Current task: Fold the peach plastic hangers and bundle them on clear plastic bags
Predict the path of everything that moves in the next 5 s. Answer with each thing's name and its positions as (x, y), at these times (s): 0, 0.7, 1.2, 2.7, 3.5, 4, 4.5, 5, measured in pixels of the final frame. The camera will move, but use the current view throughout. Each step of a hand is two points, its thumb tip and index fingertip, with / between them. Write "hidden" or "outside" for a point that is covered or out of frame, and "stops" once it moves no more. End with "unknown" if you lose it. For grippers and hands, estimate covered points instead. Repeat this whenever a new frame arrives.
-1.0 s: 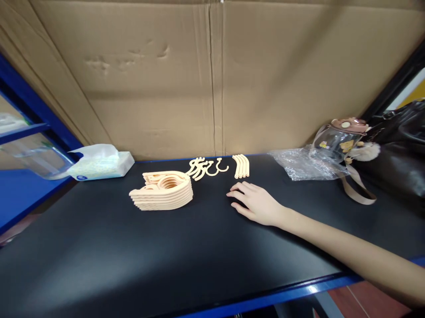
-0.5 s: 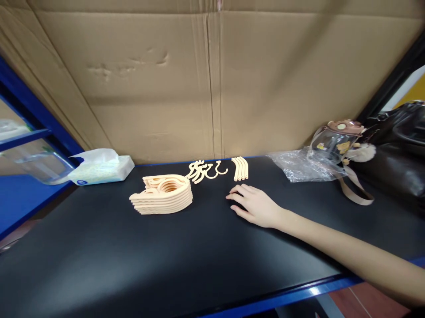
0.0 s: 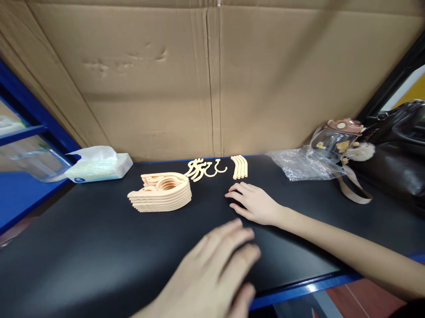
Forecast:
stack of folded peach hangers: (162, 192) (162, 192) (162, 192) (162, 192) (162, 192) (164, 189) (165, 177) (165, 177)
curved peach hanger arm: (246, 166) (246, 166) (253, 166) (229, 206) stops
curved peach hanger arm: (242, 166) (242, 166) (250, 167) (229, 211) (234, 212) stops
left hand: (236, 267)/(247, 241) (229, 218)/(229, 200) (229, 219)/(230, 200) (218, 211)/(221, 211) (148, 211)/(133, 166) (153, 206)/(145, 167) (156, 194)/(149, 161) (151, 186)/(142, 151)
right hand: (231, 205)/(227, 199) (252, 166)/(246, 163) (252, 167)/(250, 169) (241, 213)/(243, 208) (206, 203)/(208, 191) (187, 202)/(192, 188) (186, 188)/(190, 176) (184, 181)/(195, 168)

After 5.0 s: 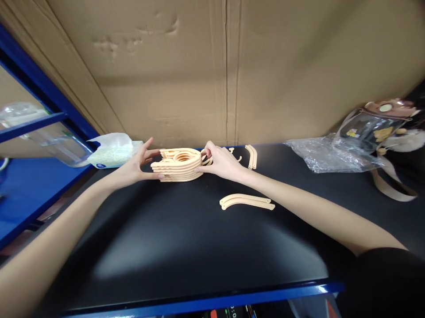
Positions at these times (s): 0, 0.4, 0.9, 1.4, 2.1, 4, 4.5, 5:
curved peach hanger arm: (244, 196) (244, 196) (244, 196) (244, 196) (244, 200) (237, 206) stops
curved peach hanger arm: (248, 201) (248, 201) (248, 201) (248, 201) (246, 206) (243, 213) stops
peach hanger hook: (234, 156) (234, 156) (234, 156) (234, 156) (235, 158) (258, 185) stops
left hand: (164, 173)/(154, 138) (165, 172)/(157, 139) (166, 172)/(158, 140) (208, 183)/(212, 155) (234, 207)/(240, 202) unknown
right hand: (197, 169)/(207, 157) (196, 168)/(205, 158) (196, 168)/(201, 160) (239, 161)/(238, 158) (234, 159)/(235, 160) unknown

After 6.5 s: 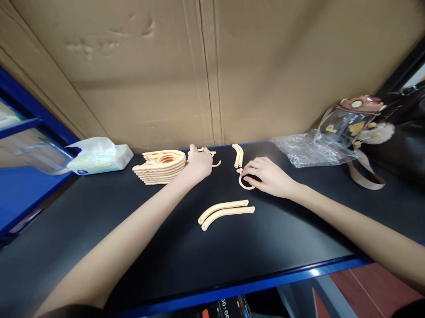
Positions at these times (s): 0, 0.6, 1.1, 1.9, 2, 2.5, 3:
peach hanger piece with curved neck: hidden (212, 146) (209, 185) (211, 189) stops
right hand: (245, 178)/(242, 180) (246, 178)/(242, 178) (241, 184)/(237, 182) (241, 183)/(235, 181) (241, 183)/(234, 181) (244, 188)/(236, 182) (245, 184)/(237, 182)

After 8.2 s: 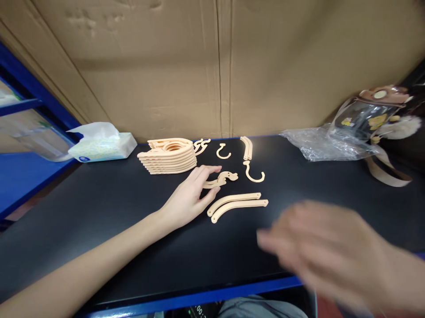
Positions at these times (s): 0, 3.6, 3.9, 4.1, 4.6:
right hand: (281, 286)/(253, 289) (263, 163)/(251, 165) (260, 165)/(252, 166) (259, 166)/(252, 167) (260, 162)/(252, 165)

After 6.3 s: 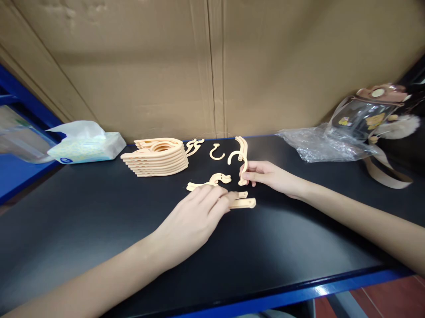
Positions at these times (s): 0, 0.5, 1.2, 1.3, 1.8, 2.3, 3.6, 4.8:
curved peach hanger arm: (235, 204) (205, 179) (216, 185) (217, 185) (217, 187) (217, 189) (218, 187) (224, 192)
left hand: (223, 207)/(235, 198) (194, 187)/(213, 177) (215, 189)/(219, 184) (215, 190)/(220, 185) (214, 191)/(218, 187) (213, 194)/(219, 188) (212, 193)/(227, 180) (215, 195)/(229, 188)
right hand: (240, 176)/(243, 180) (241, 176)/(241, 172) (241, 179)/(245, 173) (241, 179)/(245, 173) (241, 178)/(245, 173) (242, 175)/(245, 174) (240, 173)/(244, 171) (239, 175)/(239, 170)

